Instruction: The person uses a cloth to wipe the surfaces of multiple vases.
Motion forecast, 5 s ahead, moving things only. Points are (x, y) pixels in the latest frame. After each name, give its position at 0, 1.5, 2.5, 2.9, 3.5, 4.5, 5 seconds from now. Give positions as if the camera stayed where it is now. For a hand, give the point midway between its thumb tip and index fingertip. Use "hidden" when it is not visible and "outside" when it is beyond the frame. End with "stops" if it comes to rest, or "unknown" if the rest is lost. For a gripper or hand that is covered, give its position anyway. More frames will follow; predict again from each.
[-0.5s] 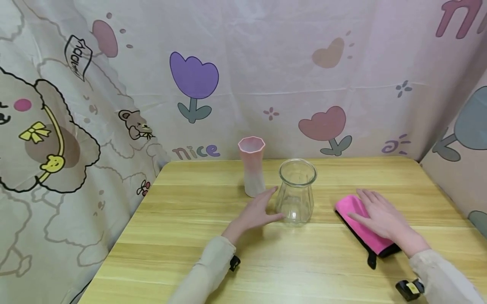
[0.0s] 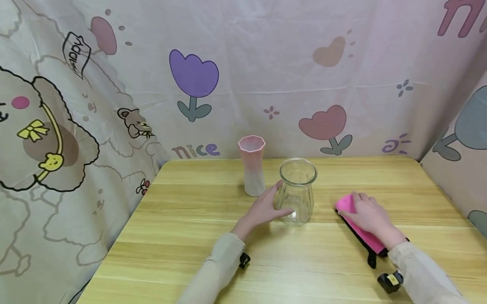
pink cloth with black trim: (365, 226) (378, 226) (380, 226) (368, 214) (341, 188) (322, 198) (321, 201)
right hand: (344, 202) (342, 202) (343, 205) (344, 198) (335, 183) (317, 187) (319, 188)

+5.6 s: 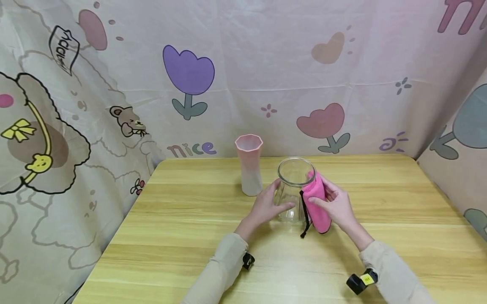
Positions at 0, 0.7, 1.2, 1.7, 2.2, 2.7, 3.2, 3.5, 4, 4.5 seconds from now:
pink cloth with black trim: (317, 203) (316, 203) (317, 205) (324, 195) (319, 202) (324, 210) (331, 219) (334, 221) (337, 222) (322, 206)
right hand: (312, 186) (307, 187) (310, 189) (319, 181) (312, 187) (310, 197) (310, 208) (311, 210) (312, 210) (310, 189)

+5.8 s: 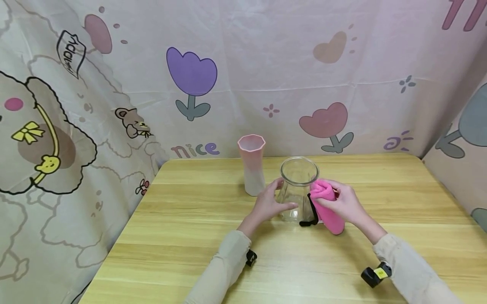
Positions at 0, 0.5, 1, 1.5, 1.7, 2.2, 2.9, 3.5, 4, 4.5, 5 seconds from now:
pink cloth with black trim: (326, 207) (333, 216) (337, 222) (338, 221) (332, 213) (326, 202) (331, 200) (337, 200) (339, 202) (335, 205) (334, 198)
right hand: (313, 191) (315, 202) (315, 210) (317, 204) (315, 196) (315, 184) (327, 180) (333, 180) (334, 183) (331, 186) (328, 180)

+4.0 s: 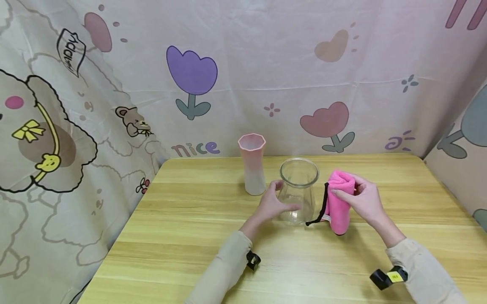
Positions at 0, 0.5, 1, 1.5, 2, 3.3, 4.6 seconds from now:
pink cloth with black trim: (339, 202) (335, 205) (334, 198) (327, 199) (324, 207) (335, 223) (328, 197)
right hand: (335, 183) (331, 186) (329, 180) (318, 182) (311, 189) (312, 210) (322, 179)

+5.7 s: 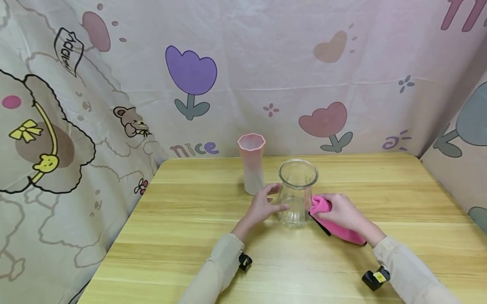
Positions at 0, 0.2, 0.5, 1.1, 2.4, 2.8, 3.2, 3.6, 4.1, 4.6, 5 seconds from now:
pink cloth with black trim: (334, 220) (336, 223) (339, 223) (328, 212) (337, 199) (337, 200) (338, 202) (336, 203) (335, 196) (329, 196) (327, 207)
left hand: (282, 196) (281, 197) (281, 197) (282, 197) (289, 197) (292, 197) (288, 194) (282, 194) (282, 195) stops
right hand: (313, 208) (313, 212) (313, 215) (313, 194) (331, 180) (332, 181) (334, 183) (330, 185) (329, 179) (321, 182) (312, 192)

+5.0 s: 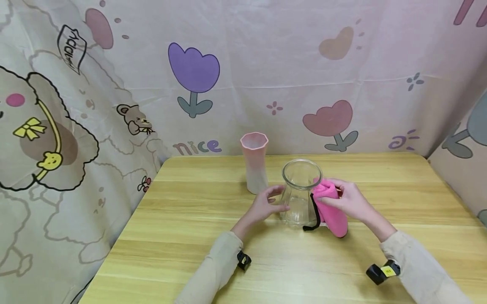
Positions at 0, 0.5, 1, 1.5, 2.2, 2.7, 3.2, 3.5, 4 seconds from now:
pink cloth with black trim: (330, 208) (340, 224) (340, 224) (329, 204) (333, 197) (328, 209) (336, 223) (342, 225) (336, 220)
right hand: (316, 193) (316, 213) (316, 209) (319, 186) (327, 179) (316, 194) (315, 211) (316, 216) (317, 203)

